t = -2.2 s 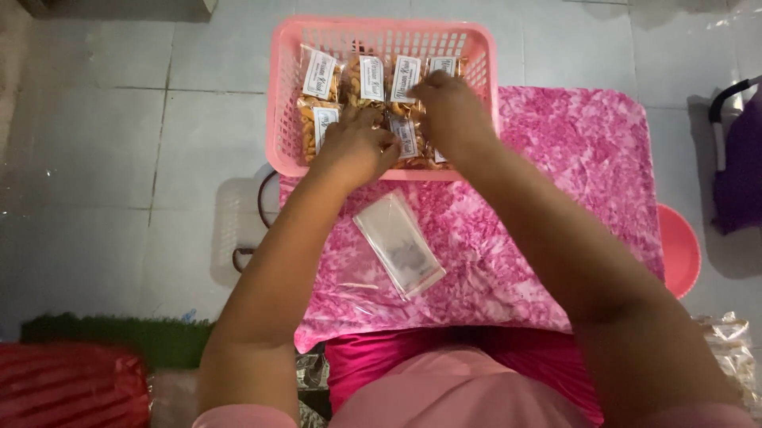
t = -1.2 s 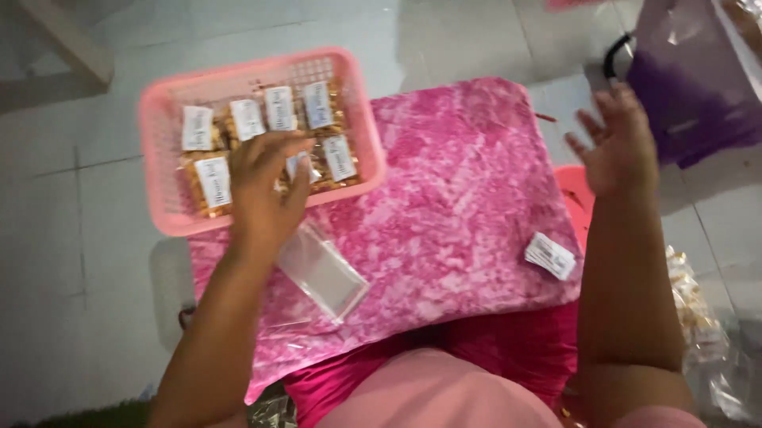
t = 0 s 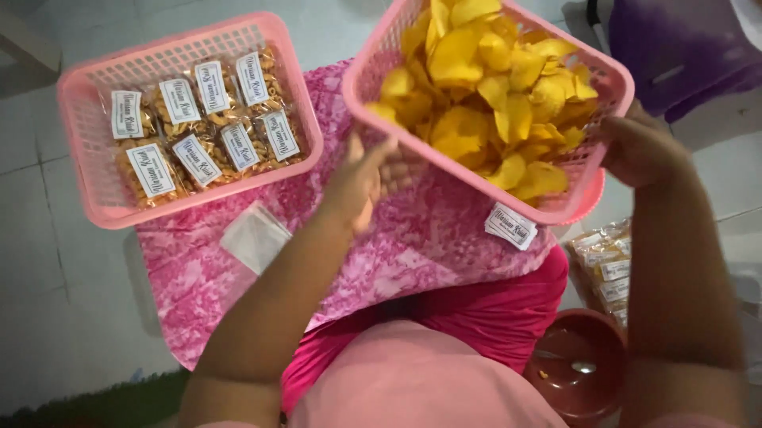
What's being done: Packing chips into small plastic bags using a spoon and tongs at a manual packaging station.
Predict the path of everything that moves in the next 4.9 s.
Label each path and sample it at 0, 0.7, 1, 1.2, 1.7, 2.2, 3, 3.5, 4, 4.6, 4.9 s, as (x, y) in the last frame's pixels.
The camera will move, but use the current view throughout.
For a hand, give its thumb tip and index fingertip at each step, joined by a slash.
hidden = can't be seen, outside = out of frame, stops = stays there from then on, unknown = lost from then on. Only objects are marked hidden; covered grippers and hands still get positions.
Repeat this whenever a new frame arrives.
pink basket of yellow chips: (488, 97) (449, 163) stops
stack of white printed labels: (511, 226) (511, 226) (511, 226) (511, 226) (511, 226) (497, 241) (485, 249) hidden hidden (498, 254) (493, 256)
left hand: (388, 140)/(365, 122) (403, 284)/(408, 257) (395, 275)/(411, 261) (379, 253)/(399, 255) (381, 255)/(396, 246) (382, 251)/(398, 242) (389, 257)/(402, 246) (479, 298)/(477, 250) (480, 263)/(487, 245) (471, 260)/(469, 238) (481, 272)/(481, 239)
right hand: (605, 133)/(584, 101) (554, 126)/(532, 102) (581, 129)/(563, 113) (585, 211)/(582, 198) (521, 240)/(539, 205) (508, 246)/(527, 217) (491, 256)/(498, 226) (509, 266)/(501, 246) (504, 259)/(502, 249) (502, 257)/(522, 259) (502, 246)/(506, 237)

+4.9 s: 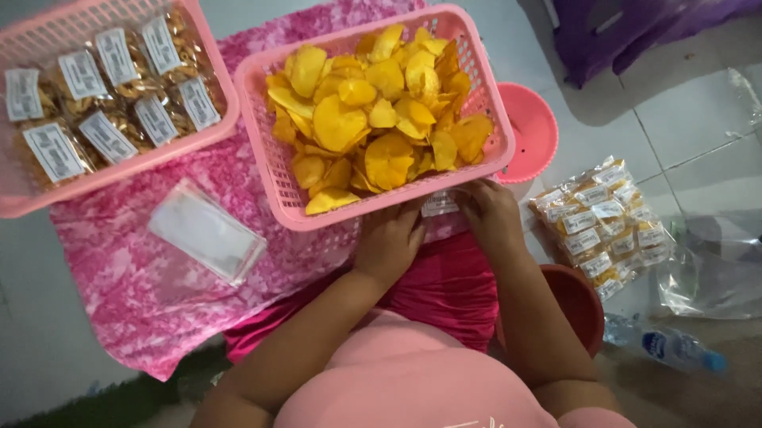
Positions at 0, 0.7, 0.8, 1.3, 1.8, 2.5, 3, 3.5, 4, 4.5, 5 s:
small clear plastic bag: hidden hidden hidden (172, 264) (200, 278) (195, 273) (185, 265) (187, 263) (213, 288) (205, 301) (173, 308)
left hand: (430, 222)/(428, 191) (210, 246)/(191, 223) (210, 246)/(190, 228) (178, 251)/(175, 244) (207, 266)/(194, 266) (249, 261)/(223, 230) (230, 293)/(222, 283) (217, 288)/(217, 283) (212, 292)/(211, 286) (200, 298)/(191, 305) (184, 302)/(200, 301)
right hand: (453, 195)/(457, 186) (434, 237)/(437, 231) (406, 250)/(405, 240) (276, 316)/(270, 307) (208, 290)/(200, 264) (226, 276)/(203, 260) (224, 271)/(201, 252) (228, 273)/(222, 266) (240, 292)/(238, 277) (256, 324)/(258, 317) (260, 315)/(253, 300)

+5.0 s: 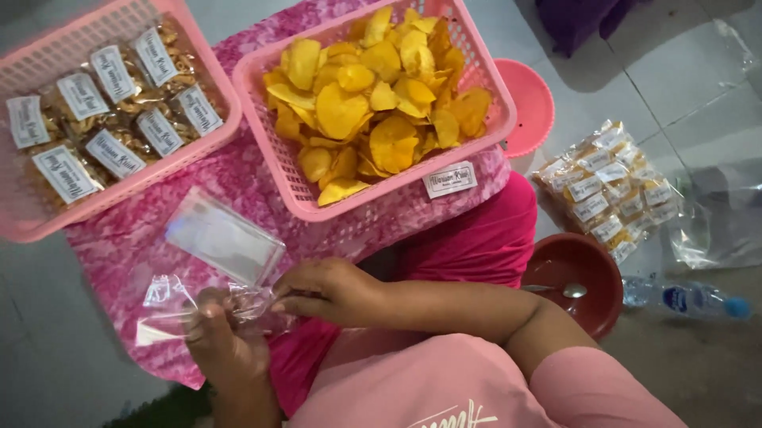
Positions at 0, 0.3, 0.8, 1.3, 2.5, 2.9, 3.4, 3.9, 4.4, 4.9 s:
small clear plastic bag: (202, 311) (224, 311) (208, 301) (237, 317) (258, 309) (263, 303) (256, 309) (257, 309) (256, 306) (253, 299)
left hand: (212, 305)/(226, 305) (235, 305)/(240, 299) (221, 304)/(216, 297) (257, 311)/(257, 308) (236, 308)/(233, 303) (214, 311)/(215, 304) (221, 310)/(227, 316) (224, 313)/(234, 310) (227, 311)/(228, 309) (239, 307)/(240, 298)
right hand: (287, 310)/(279, 297) (282, 311)/(278, 297) outside (297, 320)/(294, 309) (300, 342)/(290, 313) (305, 355)/(276, 330) (310, 314)/(295, 318) (307, 325)/(293, 316) (310, 321)/(292, 311) (309, 317)/(297, 306)

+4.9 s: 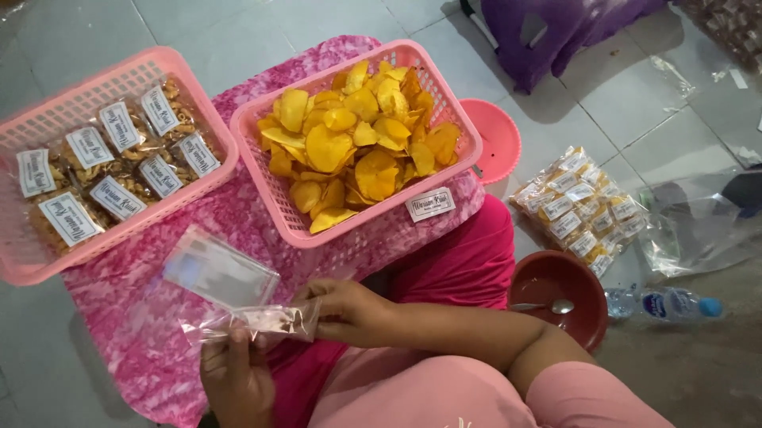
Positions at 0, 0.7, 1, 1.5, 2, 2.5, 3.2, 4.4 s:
small clear plastic bag: (252, 323) (268, 303) (270, 342) (263, 339) (268, 319) (269, 323) (274, 311) (275, 306)
left hand: (238, 334)/(239, 326) (244, 342)/(231, 304) (258, 343)/(251, 330) (259, 341)/(258, 329) (252, 339)/(254, 332) (248, 332)/(248, 320) (267, 321)/(271, 314) (266, 313)/(269, 307)
right hand: (307, 335)/(295, 325) (311, 313)/(288, 299) (310, 339)/(283, 335) (308, 350)/(283, 338) (319, 326)/(294, 313) (312, 329)/(293, 322) (314, 319)/(312, 312) (318, 321)/(303, 305)

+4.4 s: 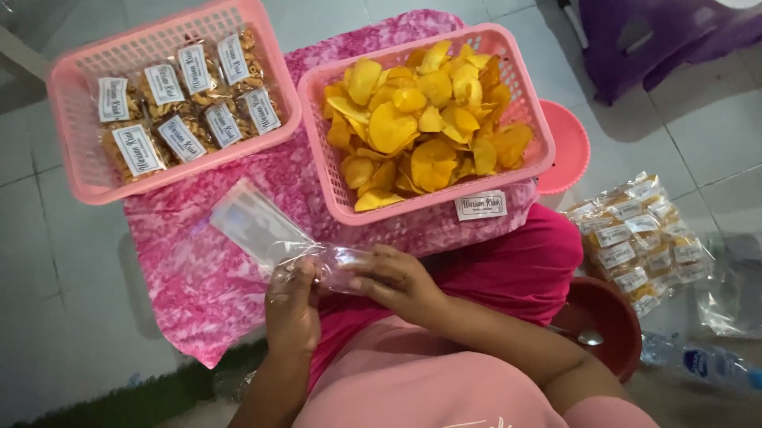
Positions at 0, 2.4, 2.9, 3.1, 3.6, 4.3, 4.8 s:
small clear plastic bag: (316, 264) (296, 289) (297, 289) (295, 280) (292, 291) (287, 290) (299, 278)
right hand: (354, 288)/(344, 270) (340, 305)/(330, 292) (337, 301)/(319, 277) (342, 296)/(320, 266) (344, 303)/(337, 289) (351, 289)/(334, 280) (345, 306)/(335, 285)

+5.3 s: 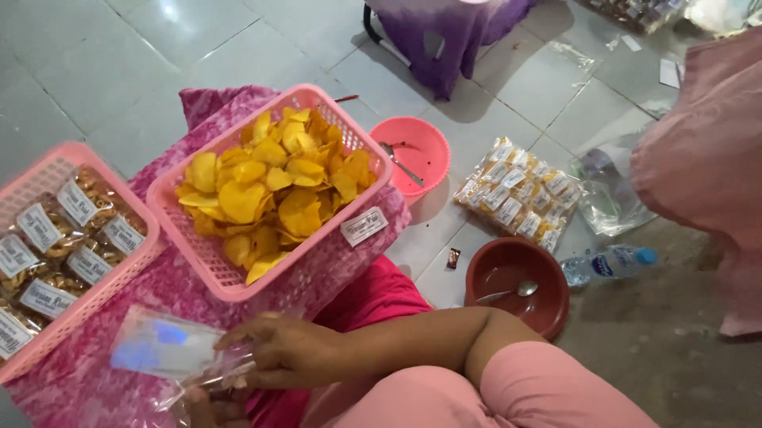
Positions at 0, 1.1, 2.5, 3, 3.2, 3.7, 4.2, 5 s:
small clear plastic bag: (205, 378) (199, 382) (213, 378) (213, 379) (218, 375) (217, 376) (206, 362) (216, 375)
left hand: (197, 390)/(218, 365) (190, 386)/(202, 370) (190, 391)/(211, 384) (194, 393)/(203, 384) (171, 405)/(190, 387) (176, 402)/(188, 396) (188, 396)/(186, 386) (202, 388)/(209, 387)
right hand: (252, 381)/(252, 375) (249, 380)/(238, 374) (269, 350)/(243, 356) (271, 365)/(240, 362) (272, 360)/(232, 358) (265, 370)/(235, 360) (269, 360)/(233, 356) (266, 368)/(233, 360)

